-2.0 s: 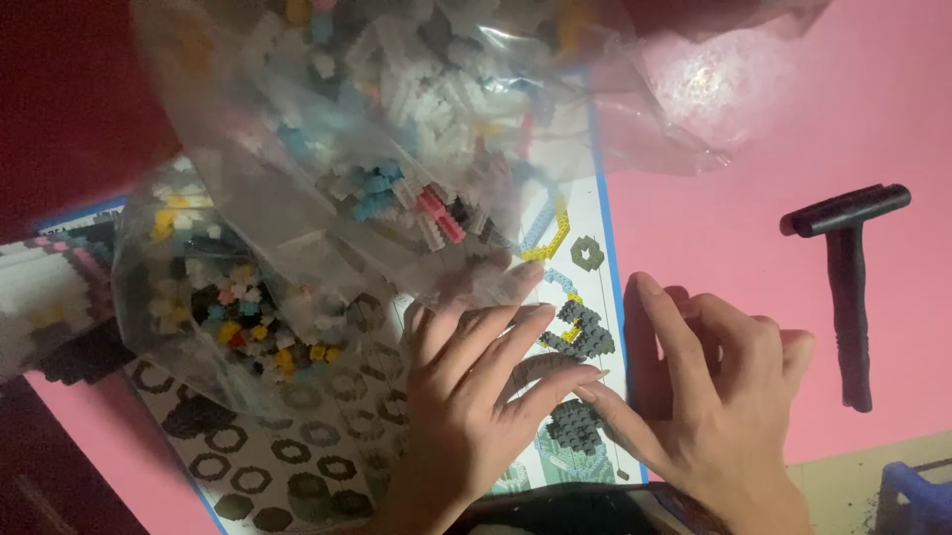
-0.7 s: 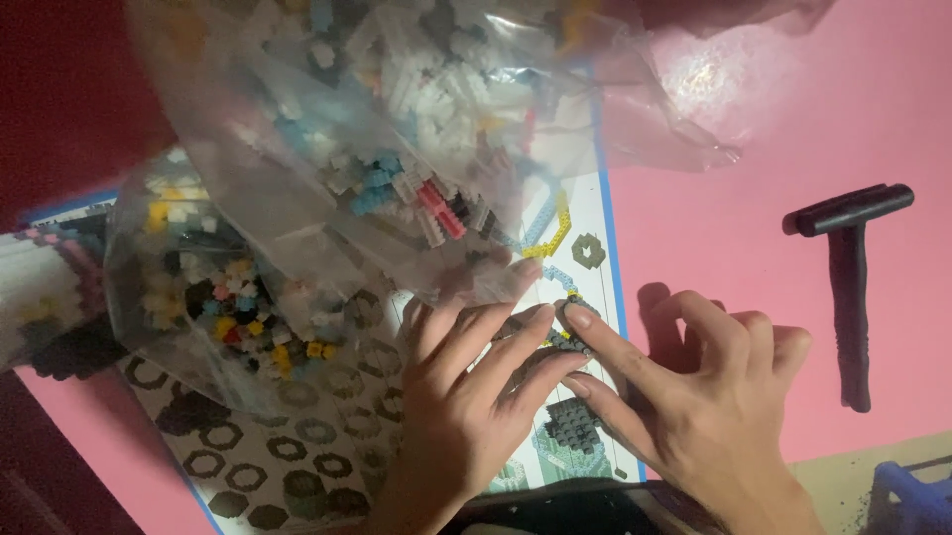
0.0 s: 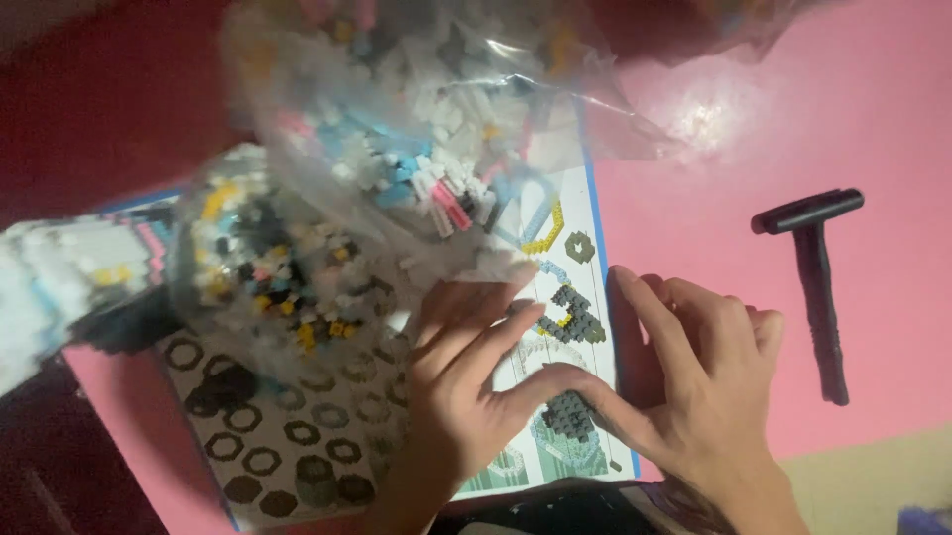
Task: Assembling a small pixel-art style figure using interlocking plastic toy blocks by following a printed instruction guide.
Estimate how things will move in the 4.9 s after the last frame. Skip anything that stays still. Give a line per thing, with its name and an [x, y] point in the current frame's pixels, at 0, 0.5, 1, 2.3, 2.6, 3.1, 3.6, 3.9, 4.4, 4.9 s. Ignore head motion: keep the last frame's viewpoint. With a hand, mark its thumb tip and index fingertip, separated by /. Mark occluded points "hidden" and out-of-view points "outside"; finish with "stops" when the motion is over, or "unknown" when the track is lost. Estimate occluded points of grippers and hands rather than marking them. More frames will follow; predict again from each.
dark gray ring-shaped block assembly: [574, 317] [574, 317] [574, 317] [575, 392] [569, 413] [567, 416] [554, 369] [515, 368] [505, 409] [483, 247]
clear bag of long white, blue and pink blocks: [424, 126] [424, 126] [424, 126] [424, 126] [424, 126] [424, 126] [424, 126] [424, 126] [424, 126] [420, 100]
left hand: [594, 367]/[542, 311] [437, 467]/[489, 408] [481, 466]/[505, 448] [532, 451]/[592, 431] [530, 481]/[584, 486] [544, 446]/[589, 420] [553, 406]/[572, 410] [508, 416]/[521, 423] [460, 451]/[506, 427] [390, 283]/[405, 168]
right hand: [567, 380]/[625, 275] [562, 397]/[628, 301] [553, 399]/[604, 321] [528, 496]/[634, 457] outside/[681, 427] [760, 453]/[693, 380] [707, 372]/[681, 369] [647, 367]/[625, 356] [491, 298]/[453, 278] [559, 98]/[507, 172]

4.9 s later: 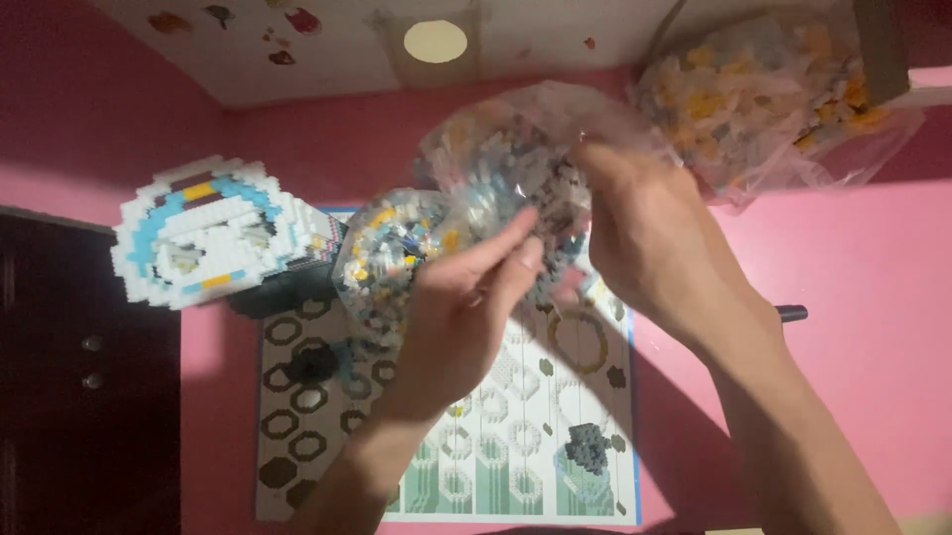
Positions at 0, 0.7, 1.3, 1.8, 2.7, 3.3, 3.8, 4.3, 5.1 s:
dark gray ring-shaped block assembly: [547, 282] [523, 287] [529, 296] [523, 368] [603, 500] [605, 476] [616, 490] [623, 497] [628, 511]
small dark gray block: hidden hidden hidden hidden [668, 469] [654, 468] [641, 469] [655, 493] [644, 489]
clear bag of long white, blue and pink blocks: [533, 181] [525, 143] [527, 145] [529, 184] stops
left hand: [529, 256]/[529, 210] [511, 244]/[465, 151] [502, 257]/[461, 159] [527, 388]/[526, 307] [606, 476]/[625, 487] [611, 496]/[615, 468] [616, 469]/[638, 483] [626, 479]/[622, 522] [630, 485]/[642, 486]
right hand: [627, 190]/[591, 222] [555, 167]/[550, 187] [543, 169]/[565, 183] [527, 179]/[525, 173] [666, 496]/[663, 456] [658, 486]/[652, 448] [650, 474]/[645, 453] [665, 500]/[662, 470] [654, 493]/[649, 485]

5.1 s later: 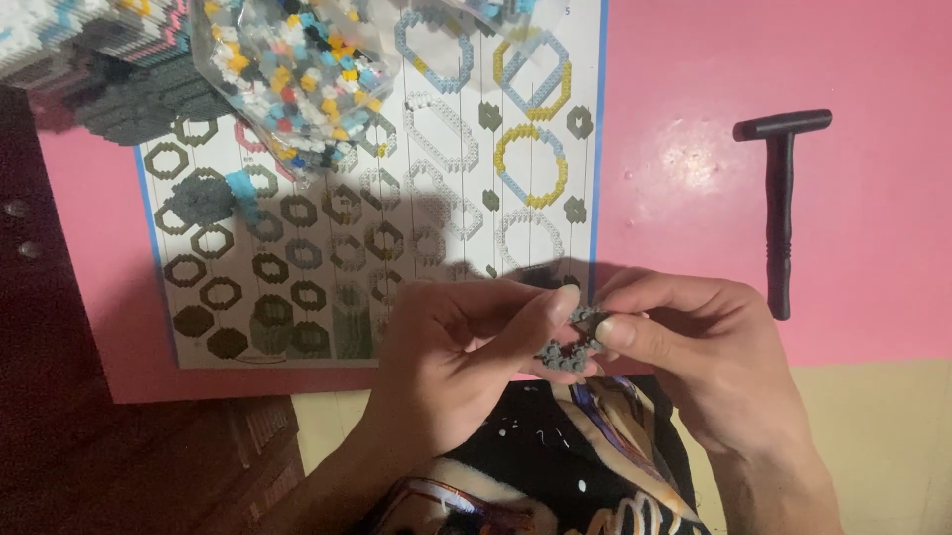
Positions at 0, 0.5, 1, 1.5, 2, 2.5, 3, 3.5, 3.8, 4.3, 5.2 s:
dark gray ring-shaped block assembly: [567, 342] [561, 349] [569, 383] [571, 385] [571, 377] [572, 380] [570, 383] [575, 383] [569, 358] [558, 326] [558, 308]
small dark gray block: [595, 325] [603, 348] [603, 368] [605, 374] [599, 365] [602, 371] [601, 375] [597, 372] hidden hidden hidden
left hand: [563, 306]/[585, 314] [560, 317]/[578, 313] [569, 342]/[581, 364] [569, 350]/[578, 371] [563, 340]/[582, 357] [561, 340]/[583, 370] [554, 343]/[581, 364] [556, 348]/[578, 368] [574, 348]/[592, 344] [552, 313]/[570, 298] [552, 320]/[539, 376]
right hand: [605, 328]/[602, 321] [609, 354]/[603, 348] [609, 370]/[596, 359] [607, 371]/[595, 370] [609, 366]/[596, 362] [610, 371]/[595, 365] [607, 374]/[593, 369] [602, 375]/[587, 370] [591, 352]/[576, 354] [574, 320]/[567, 322] [617, 299]/[595, 313]

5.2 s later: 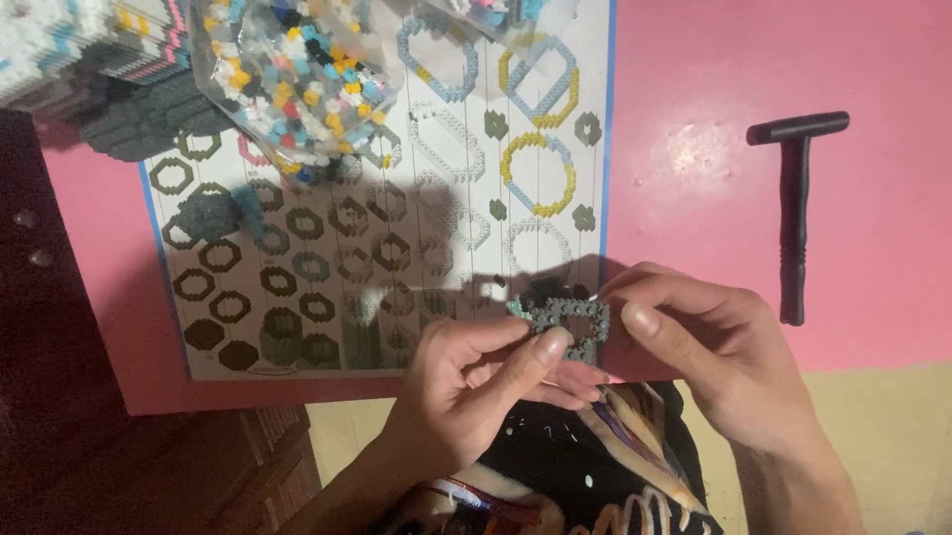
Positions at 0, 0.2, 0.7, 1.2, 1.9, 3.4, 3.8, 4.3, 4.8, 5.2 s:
dark gray ring-shaped block assembly: [568, 327] [576, 335] [563, 347] [557, 355] [578, 352] [609, 319] [572, 287] [545, 219] [554, 260] [564, 251]
left hand: [563, 342]/[550, 395] [568, 356]/[595, 362] [567, 368]/[568, 396] [551, 377]/[552, 355] [550, 371]/[584, 378] [630, 335]/[625, 306] [564, 302]/[573, 254] [521, 225]/[524, 218] [544, 284]/[501, 324] [536, 285]/[540, 235]
right hand: [629, 315]/[605, 327] [624, 326]/[597, 345] [608, 339]/[599, 348] [599, 344]/[586, 365] [607, 388]/[605, 323] [650, 332]/[639, 341] [578, 286]/[571, 290] [554, 278]/[580, 225] [545, 320]/[587, 243] [580, 279]/[602, 226]

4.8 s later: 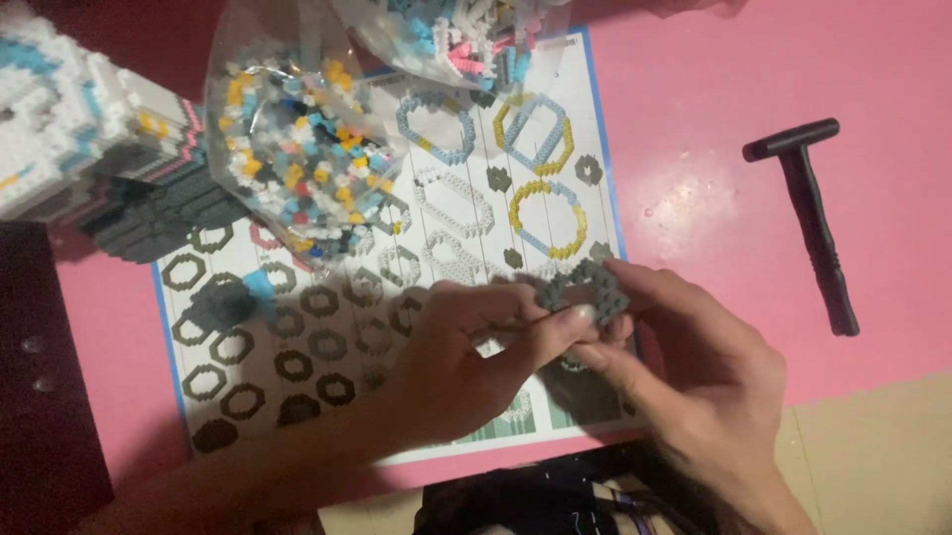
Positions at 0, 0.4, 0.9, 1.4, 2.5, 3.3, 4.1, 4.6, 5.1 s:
dark gray ring-shaped block assembly: [583, 293] [591, 284] [579, 249] [576, 252] [579, 252] [576, 254] [589, 302] [566, 323] [565, 322]
small dark gray block: hidden hidden hidden hidden hidden hidden hidden [587, 358] [673, 323]
left hand: [578, 317]/[540, 369] [569, 322]/[563, 269] [566, 277]/[560, 220] [559, 261]/[555, 219] [556, 243]/[555, 223] [549, 254]/[559, 217] [584, 320]/[586, 299] [557, 303]/[552, 338] [554, 318]/[572, 298]
right hand: [584, 360]/[613, 271] [612, 311]/[623, 254] [596, 292]/[613, 247] [579, 300]/[607, 251] [581, 290]/[605, 259] [580, 293]/[598, 275] [609, 307]/[609, 300] [602, 369]/[595, 356] [681, 333]/[666, 273]

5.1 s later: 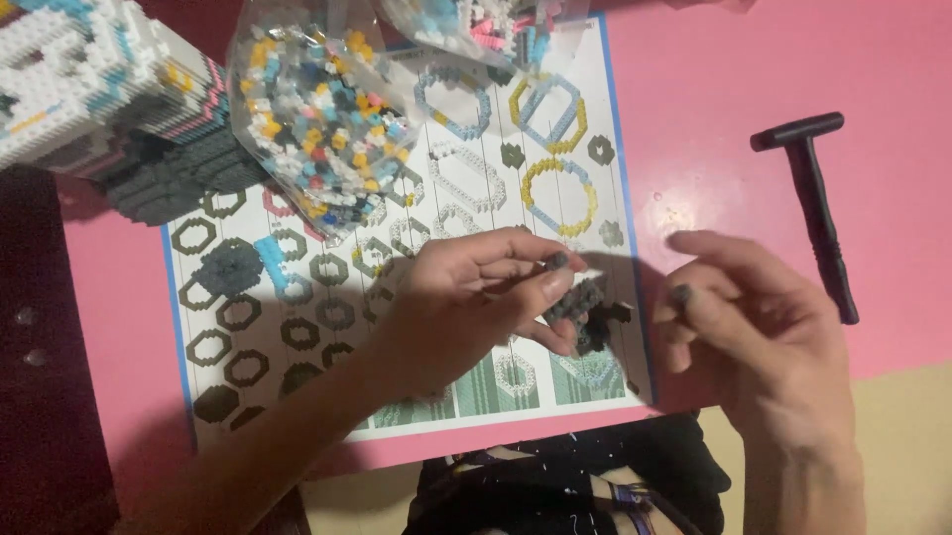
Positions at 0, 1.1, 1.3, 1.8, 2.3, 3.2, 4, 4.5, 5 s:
dark gray ring-shaped block assembly: [573, 294] [542, 250] [513, 227] [512, 226] [494, 230] [486, 203] [502, 181] [503, 200] [504, 200]
small dark gray block: [680, 296] [639, 277] [641, 281] [639, 293] stops
left hand: [563, 287]/[580, 273] [545, 268]/[572, 247] [525, 248]/[535, 231] [525, 239]/[516, 245] [508, 249]/[491, 211] [493, 205]/[509, 192] [476, 193]/[507, 175] [479, 201]/[509, 193] [481, 204]/[511, 194]
right hand: [688, 306]/[675, 246] [628, 294]/[631, 274] [633, 297]/[649, 269] [633, 304]/[645, 283] [640, 307]/[645, 278] [641, 308]/[642, 282] [637, 310]/[643, 277] [636, 302]/[639, 278] [633, 301]/[639, 278]

